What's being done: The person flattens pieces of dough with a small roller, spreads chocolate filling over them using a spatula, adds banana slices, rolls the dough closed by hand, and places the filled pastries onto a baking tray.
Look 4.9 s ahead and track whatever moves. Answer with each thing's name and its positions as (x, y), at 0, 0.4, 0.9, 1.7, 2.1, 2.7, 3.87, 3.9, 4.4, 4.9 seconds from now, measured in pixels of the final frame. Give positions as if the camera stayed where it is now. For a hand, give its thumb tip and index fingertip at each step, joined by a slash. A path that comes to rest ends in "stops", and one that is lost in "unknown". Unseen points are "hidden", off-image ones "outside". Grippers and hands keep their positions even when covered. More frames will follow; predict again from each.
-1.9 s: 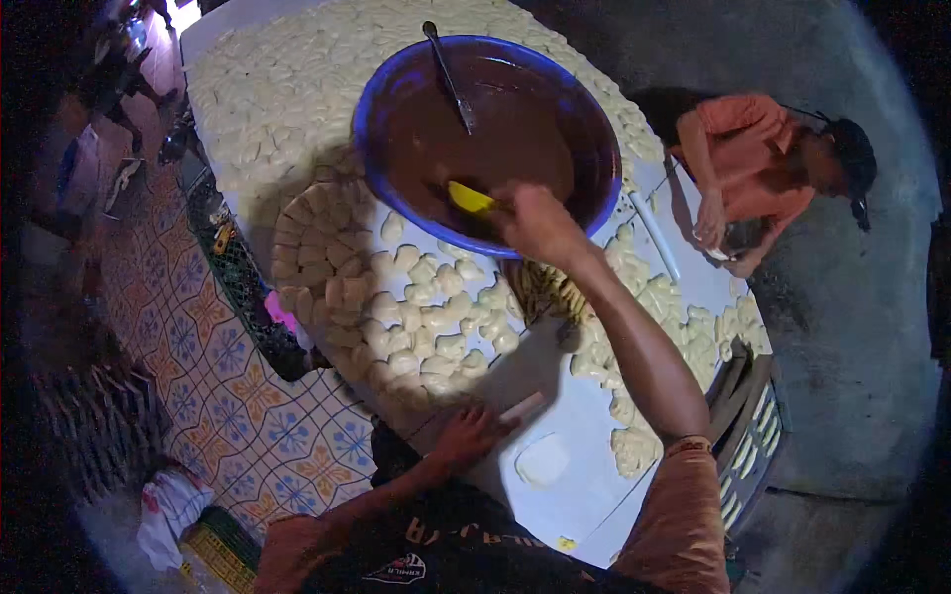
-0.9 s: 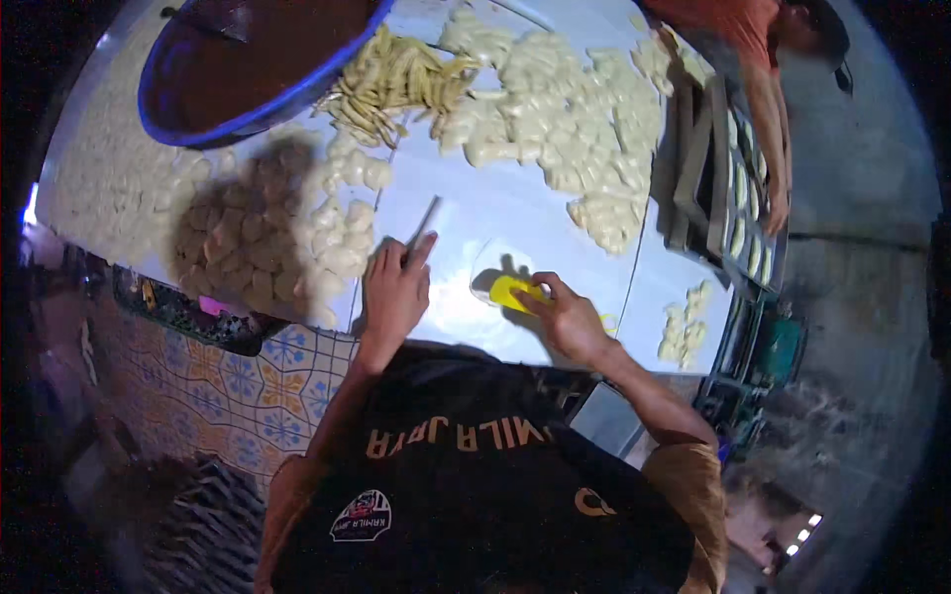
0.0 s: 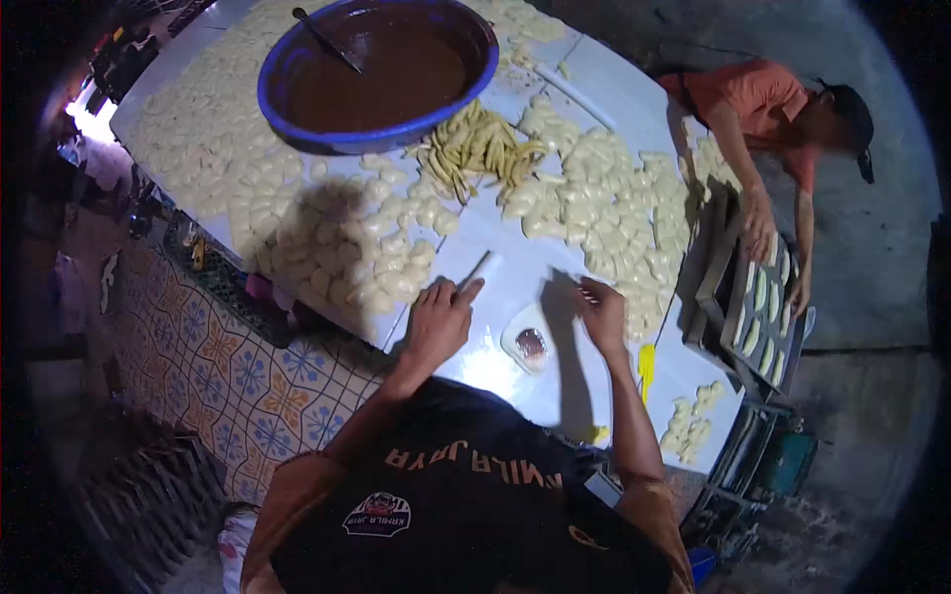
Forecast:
piece of dough: (528, 342) (528, 342) (528, 342) (532, 335) (531, 331) (541, 316) (502, 388) stops
piece of dough: hidden hidden hidden hidden hidden hidden hidden hidden (695, 403) (591, 366)
banana slice: hidden (470, 194) (543, 315) (522, 343) hidden hidden hidden hidden hidden hidden
left hand: (467, 309)/(479, 279) (468, 312)/(480, 280) (518, 313)/(533, 301) (501, 344)/(511, 337) (511, 329)/(525, 318) (543, 291)/(545, 251) (434, 313)/(438, 293) (433, 312)/(439, 292) (432, 307)/(433, 285) (541, 338)/(550, 334)
right hand: (574, 290)/(579, 274) (462, 198)/(463, 196) (560, 329)/(556, 322) (521, 364)/(524, 358) (538, 351)/(539, 337) (548, 305)/(578, 290) (478, 313)/(489, 284) (472, 322)/(476, 294) (692, 396)/(700, 397) (585, 366)/(592, 348)

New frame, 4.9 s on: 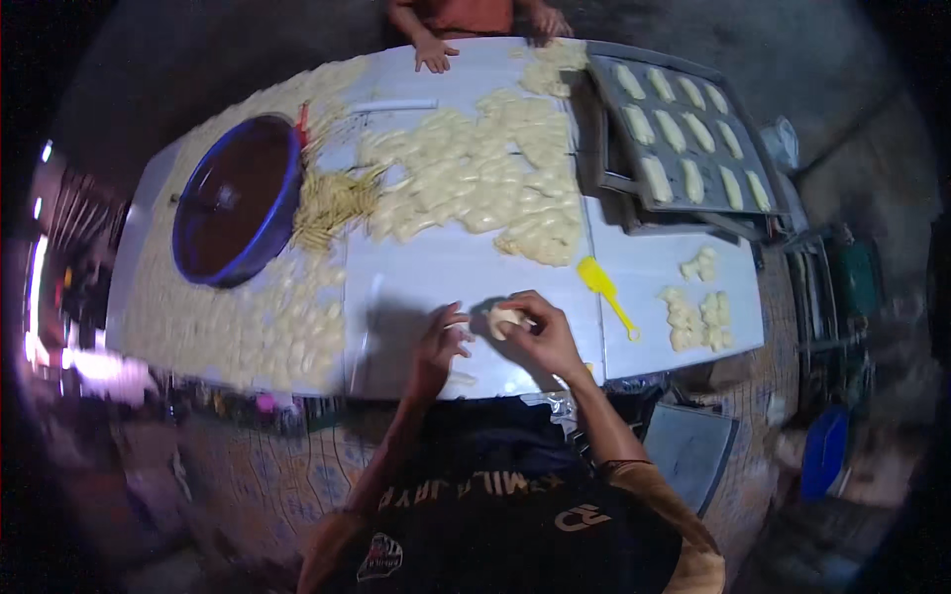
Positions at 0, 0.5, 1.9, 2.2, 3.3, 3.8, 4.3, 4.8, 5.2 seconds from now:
yellow plastic spatula: (603, 290) (603, 290) (603, 290) (603, 290) (276, 212) (263, 244) (327, 233) (480, 332) (563, 305)
white rolling pin: (366, 330) (366, 330) (437, 309) (438, 273) (373, 340) (359, 341) (356, 331) stops
piece of dough: (505, 319) (435, 329) (442, 322) stops
left hand: (455, 321)/(465, 312) (441, 327)/(428, 299) (423, 292)/(406, 262) (418, 209)/(400, 180) (417, 345)/(405, 310) (419, 355)/(402, 314) (389, 353)/(376, 326) (381, 345)/(368, 318) (384, 345)/(367, 319)
right hand: (503, 322)/(501, 302) (454, 343)/(447, 315) (463, 297)/(464, 278) (470, 246)/(474, 227) (288, 211)/(294, 206) (276, 233)/(277, 226) (345, 220)/(339, 225) (485, 349)/(469, 324) (569, 321)/(566, 308)

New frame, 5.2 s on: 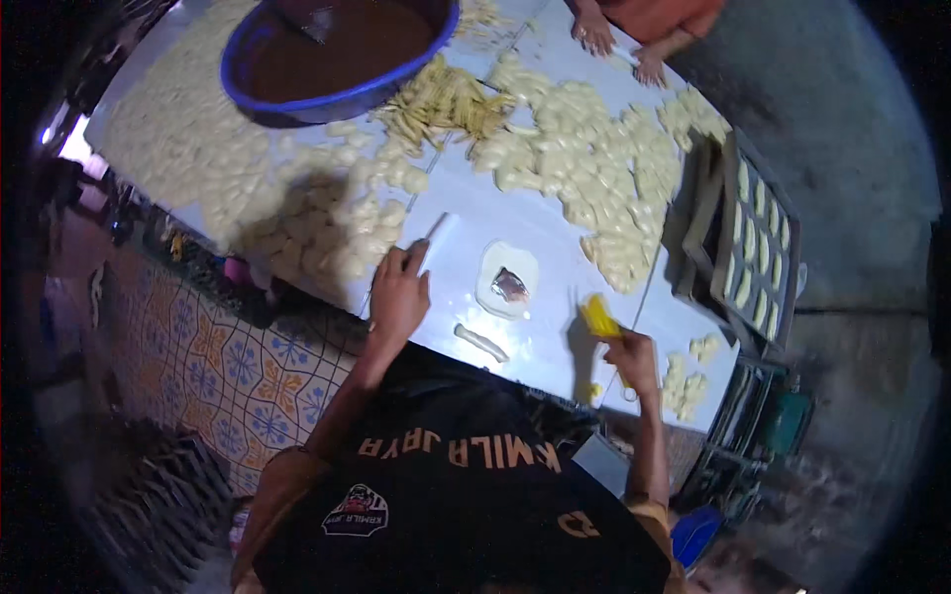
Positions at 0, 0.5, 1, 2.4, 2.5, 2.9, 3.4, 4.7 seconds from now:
yellow plastic spatula: (605, 325) (649, 334) stops
banana slice: hidden hidden hidden hidden (420, 138) (459, 149) (493, 200) (502, 291)
left hand: (424, 274)/(424, 239) (440, 271)/(440, 236) (441, 275)/(439, 240) (441, 270)/(443, 237) (438, 275)/(439, 242) (443, 269)/(442, 236) (489, 207)/(488, 186) (485, 312)/(492, 295)
right hand: (603, 341)/(602, 328) (444, 162)/(449, 153) (421, 148)/(427, 144) (409, 141)/(414, 139) (405, 141)/(411, 141) (481, 147)/(476, 145) (506, 206)/(498, 199) (507, 311)/(504, 296)

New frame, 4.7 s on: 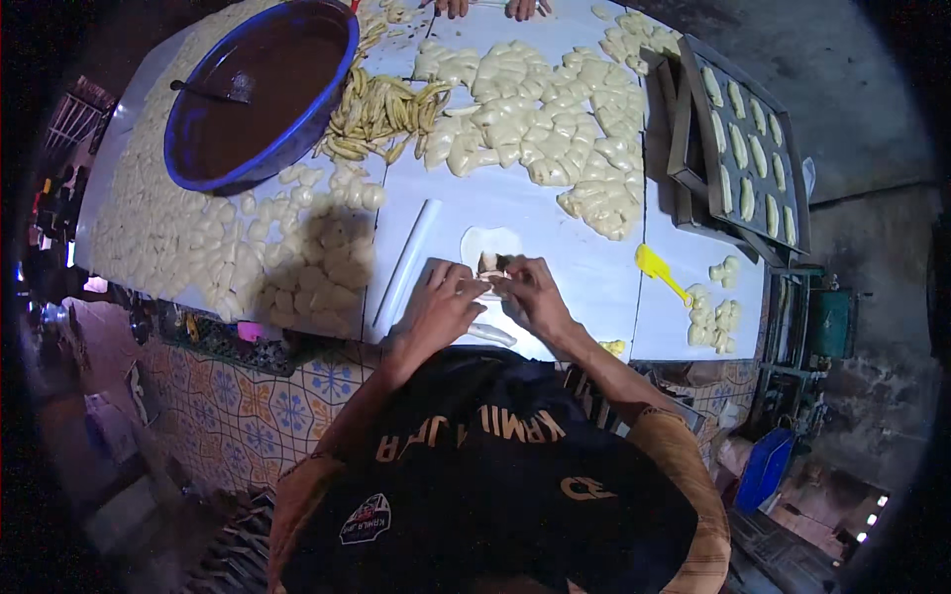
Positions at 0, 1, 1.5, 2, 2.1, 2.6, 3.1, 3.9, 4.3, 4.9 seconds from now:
piece of dough: (490, 334) (490, 334) (490, 334) (485, 333) (485, 331) (491, 301) (658, 258) (643, 355) (595, 436) (678, 316)
piece of dough: (490, 260) (490, 254) (490, 239) (489, 320) (488, 320) (493, 292) (645, 252) (632, 352) (590, 435) (677, 315)
left hand: (481, 302)/(483, 283) (486, 284)/(475, 245) (475, 253)/(471, 203) (459, 323)/(472, 289) (458, 319)/(472, 282) (452, 294)/(446, 253) (438, 294)/(429, 269) (640, 264)/(645, 254) (628, 399)/(632, 398) (603, 392)/(602, 395)
right hand: (504, 294)/(495, 281) (497, 278)/(504, 249) (503, 244)/(506, 217) (504, 348)/(492, 323) (507, 343)/(511, 302) (481, 327)/(488, 273) (668, 231)/(646, 231) (647, 337)/(640, 319) (600, 421)/(595, 406) (590, 465)/(590, 465)

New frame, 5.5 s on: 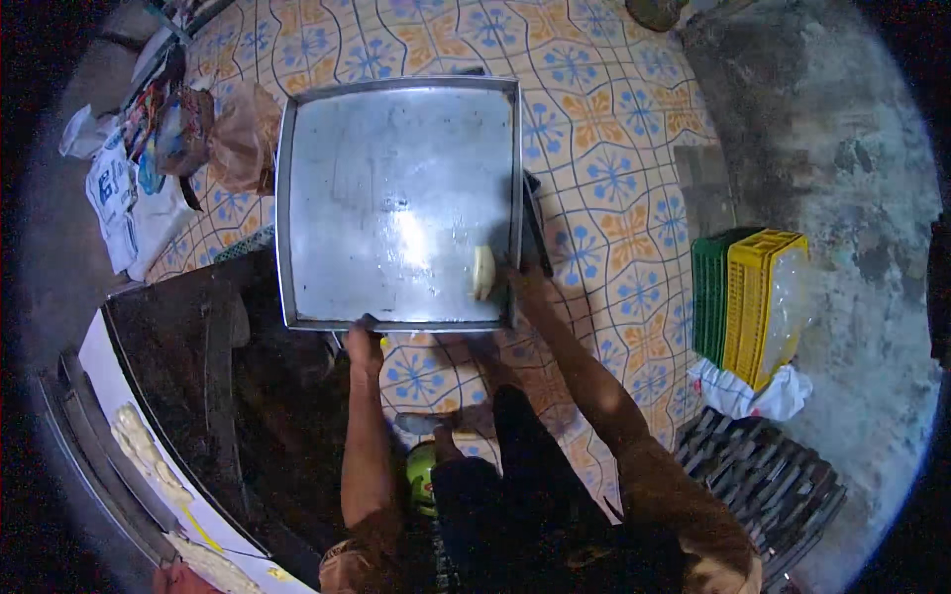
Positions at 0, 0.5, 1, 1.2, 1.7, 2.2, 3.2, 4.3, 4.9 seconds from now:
metal baking tray: (401, 205) (333, 293) (108, 462) (77, 423) (80, 414) stops
left hand: (353, 321)/(352, 317) (319, 460)/(281, 434) unknown
right hand: (500, 274)/(512, 260) (522, 369)/(522, 349) (158, 505)/(133, 462) (118, 501)/(104, 476) (192, 538)/(174, 525) (327, 547)/(298, 537) outside outside (326, 588)/(312, 587)

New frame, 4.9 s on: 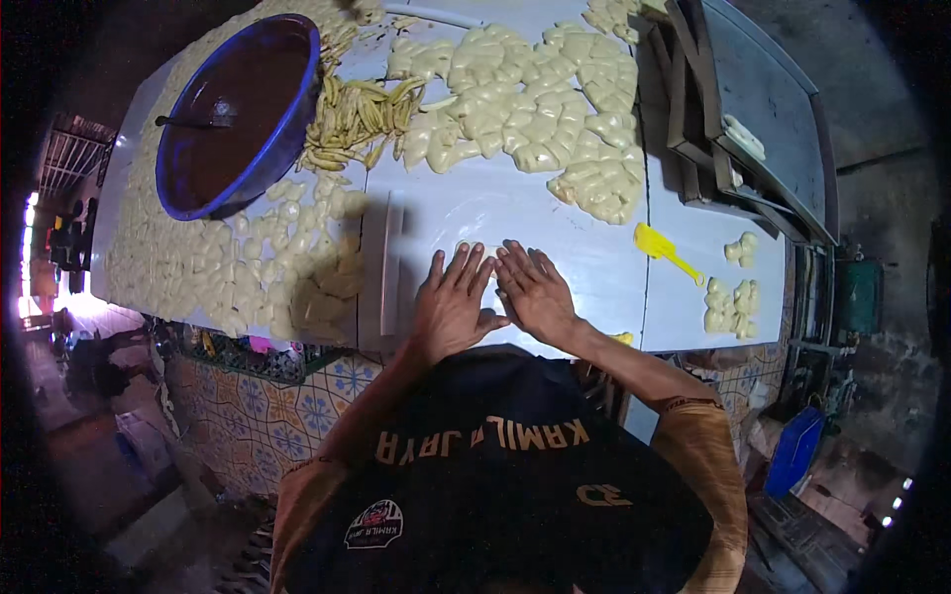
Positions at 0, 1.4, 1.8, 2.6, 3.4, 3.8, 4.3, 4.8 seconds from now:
yellow plastic spatula: (663, 249) (663, 249) (656, 243) (248, 147) (232, 154) (502, 279) (532, 301) (643, 233)
white rolling pin: (392, 270) (489, 210) (513, 203) (410, 282) (409, 283) (401, 272) (404, 275) (396, 270)
piece of dough: (492, 297) (487, 261) stops
left hand: (503, 312)/(487, 251) (462, 140)/(438, 106) (489, 213)/(508, 172) (438, 300)/(431, 260) (442, 311)/(436, 269) (413, 291)/(407, 255) stops
right hand: (503, 289)/(501, 256) (532, 191)/(536, 171) (655, 246)/(664, 228) (275, 128)/(282, 116) (290, 129)/(279, 145) (537, 295)/(503, 271) (540, 317)/(536, 289) (483, 209)/(468, 185)

